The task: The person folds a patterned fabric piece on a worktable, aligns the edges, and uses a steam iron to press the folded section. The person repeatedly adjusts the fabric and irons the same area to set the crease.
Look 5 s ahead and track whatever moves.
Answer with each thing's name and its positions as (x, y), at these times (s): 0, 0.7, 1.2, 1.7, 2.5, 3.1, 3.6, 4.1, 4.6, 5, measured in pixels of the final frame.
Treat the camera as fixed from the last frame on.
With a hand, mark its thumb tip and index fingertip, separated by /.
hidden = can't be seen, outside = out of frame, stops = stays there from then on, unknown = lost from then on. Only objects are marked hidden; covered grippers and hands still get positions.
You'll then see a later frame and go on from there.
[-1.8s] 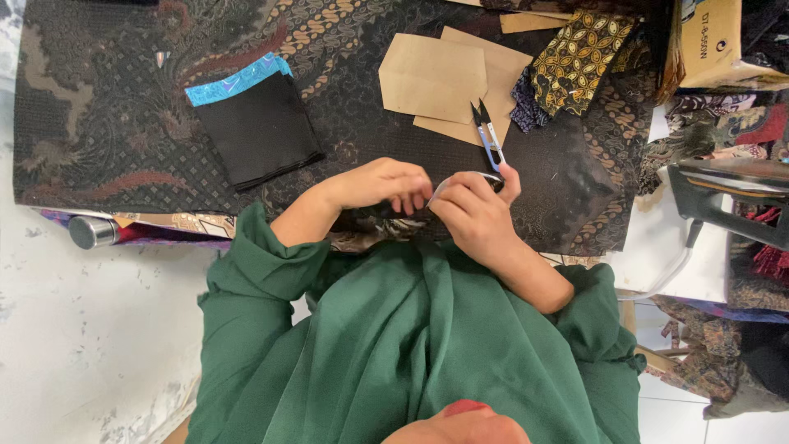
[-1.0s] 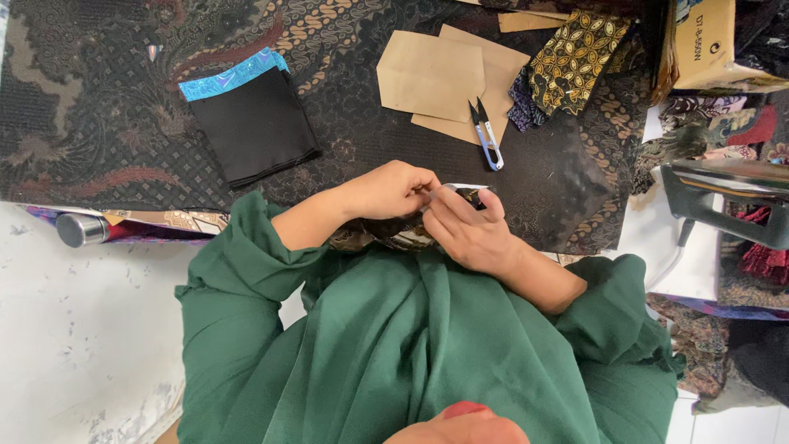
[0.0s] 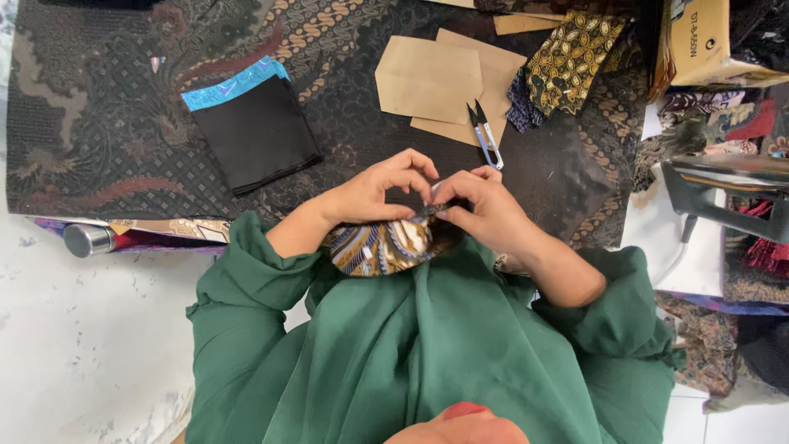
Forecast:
gold, blue and white batik fabric piece: (397, 237) (390, 249) (388, 264) (383, 267) (399, 252) (383, 247) (391, 202) (405, 147) (413, 143) (412, 147)
left hand: (409, 218)/(421, 203) (416, 226)/(414, 219) (407, 232)/(406, 228) (415, 240)/(407, 235) (415, 223)/(415, 214) (421, 219)/(418, 208) (415, 173)/(422, 156) (409, 183)/(382, 165) (405, 168)/(396, 173) (414, 174)/(425, 159)
right hand: (439, 215)/(437, 207) (437, 255)/(438, 234) (439, 252)/(443, 241) (432, 253)/(426, 235) (439, 226)/(431, 214) (428, 244)/(430, 223) (439, 203)/(438, 194) (444, 179)/(444, 182) (441, 184)/(444, 178) (432, 191)/(442, 184)

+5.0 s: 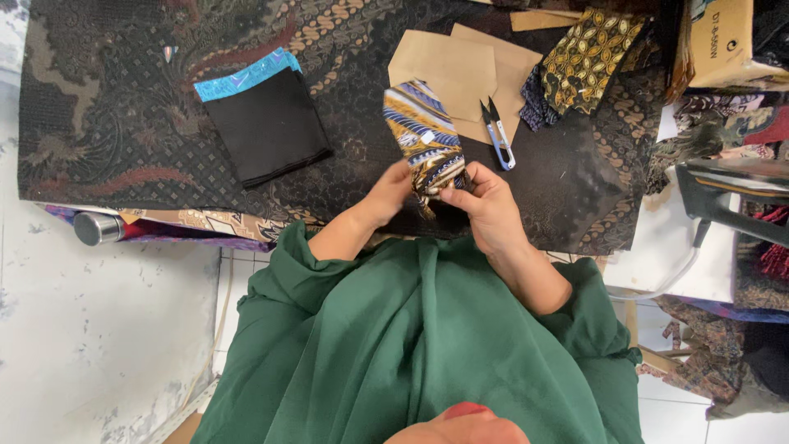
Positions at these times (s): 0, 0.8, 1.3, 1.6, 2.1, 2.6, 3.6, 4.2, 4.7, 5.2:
gold, blue and white batik fabric piece: (427, 144) (434, 147) (419, 140) (433, 139) (446, 140) (443, 134) (404, 185) (412, 150) (455, 146) (442, 147)
left hand: (427, 171)/(439, 157) (434, 165)/(445, 150) (408, 140)/(418, 132) (415, 145)/(429, 136) (419, 171)/(423, 162) (395, 166)/(405, 164) (406, 164)/(418, 157) (393, 151)/(407, 136) (404, 148)/(437, 156) (425, 163)/(428, 153)
right hand: (445, 189)/(456, 182) (458, 188)/(457, 151) (449, 188)/(454, 163) (443, 185)/(452, 158) (445, 190)/(445, 169) (469, 166)/(467, 156) (441, 181)/(443, 179) (463, 168)/(459, 161) (465, 181)/(455, 159) (438, 199)/(430, 180)

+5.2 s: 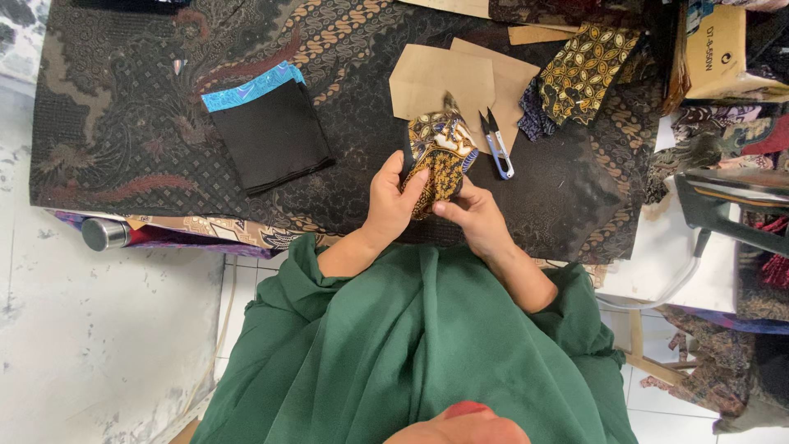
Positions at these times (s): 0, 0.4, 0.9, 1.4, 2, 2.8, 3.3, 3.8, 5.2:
gold, blue and white batik fabric piece: (440, 155) (455, 162) (441, 152) (434, 145) (432, 150) (420, 158) (458, 151) (464, 140) (459, 145)
left hand: (424, 171)/(426, 162) (421, 180)/(436, 186) (427, 184)/(439, 179) (432, 185)/(440, 167) (424, 198)/(422, 172) (425, 190)/(431, 174) (425, 183)/(427, 184) (407, 167)/(418, 169) (425, 183)/(435, 147)
right hand: (437, 207)/(429, 188) (447, 197)/(437, 193) (449, 199)/(433, 192) (438, 203)/(440, 187) (451, 189)/(447, 183) (445, 203)/(453, 195) (446, 205)/(438, 193) (449, 190)/(448, 194) (470, 184)/(471, 183)

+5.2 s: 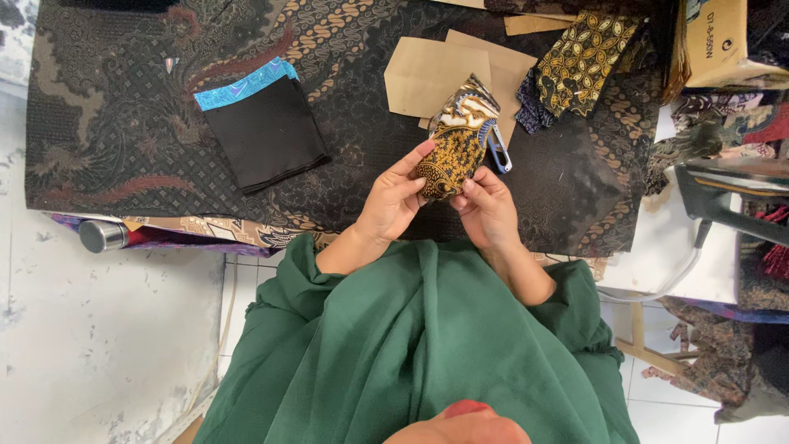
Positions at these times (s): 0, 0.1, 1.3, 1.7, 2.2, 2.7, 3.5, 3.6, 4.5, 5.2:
gold, blue and white batik fabric piece: (459, 141) (455, 143) (434, 142) (429, 139) (436, 146) (443, 148) (434, 159) (435, 157) (430, 152) (448, 141)
left hand: (424, 179)/(434, 143) (418, 175)/(426, 140) (424, 183)/(398, 126) (429, 188)/(407, 127) (423, 183)/(400, 134) (404, 170)/(417, 149) (430, 201)/(439, 185) (429, 199)/(438, 182) (425, 193)/(434, 179) (425, 175)/(425, 175)
right hand: (470, 180)/(471, 179) (470, 181)/(472, 178) (438, 198)/(442, 200) (441, 190)/(443, 194) (445, 196)/(442, 177) (447, 196)/(448, 163) (445, 204)/(456, 197) (445, 203)/(460, 198) (445, 190)/(463, 191) (445, 191)/(445, 165)

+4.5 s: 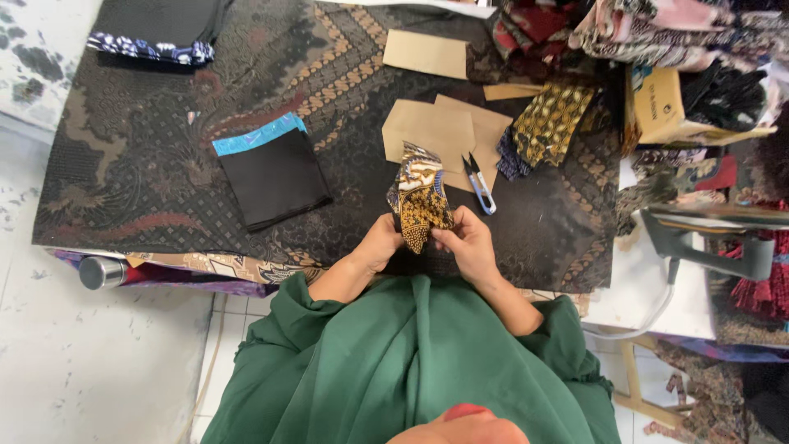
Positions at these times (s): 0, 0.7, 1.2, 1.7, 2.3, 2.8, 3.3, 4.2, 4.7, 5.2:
gold, blue and white batik fabric piece: (420, 197) (437, 187) (441, 181) (412, 180) (413, 192) (411, 190) (414, 187) (398, 185) (398, 189) (404, 192)
left hand: (417, 235)/(425, 221) (416, 217)/(417, 217) (408, 214)/(417, 206) (419, 230)/(422, 212) (423, 233)/(404, 193) (424, 235)/(411, 195) (424, 232)/(423, 204) (410, 211)/(421, 208) (424, 227)/(417, 207) (422, 230)/(417, 205)
right hand: (435, 231)/(452, 231) (435, 232)/(435, 208) (434, 230)/(441, 204) (432, 229)/(438, 201) (440, 229)/(452, 197) (445, 227)/(459, 199) (445, 221)/(447, 208) (447, 226)/(440, 226) (438, 232)/(444, 231) (447, 222)/(435, 218)

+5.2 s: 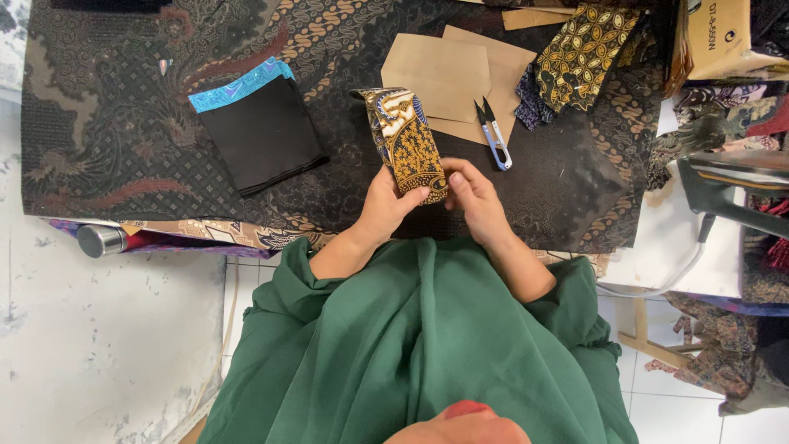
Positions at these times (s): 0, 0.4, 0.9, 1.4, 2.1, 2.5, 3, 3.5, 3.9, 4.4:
gold, blue and white batik fabric piece: (407, 144) (410, 145) (414, 149) (405, 159) (400, 165) (410, 172) (410, 170) (409, 152) (414, 148) (416, 138)
left hand: (426, 188)/(421, 160) (429, 191)/(429, 170) (423, 195)/(429, 176) (406, 181)/(424, 173) (404, 174)/(411, 150) (404, 175)/(415, 156) (401, 172)/(413, 151) (413, 186)/(418, 167) (417, 193)/(419, 166) (414, 197)/(419, 176)
right hand: (454, 179)/(441, 174) (442, 188)/(454, 189) (447, 190)/(454, 189) (432, 208)/(440, 198) (430, 203)/(436, 199) (426, 214)/(433, 211) (424, 209)/(436, 202) (422, 215)/(421, 197) (423, 211)/(434, 208) (430, 194)/(440, 191)

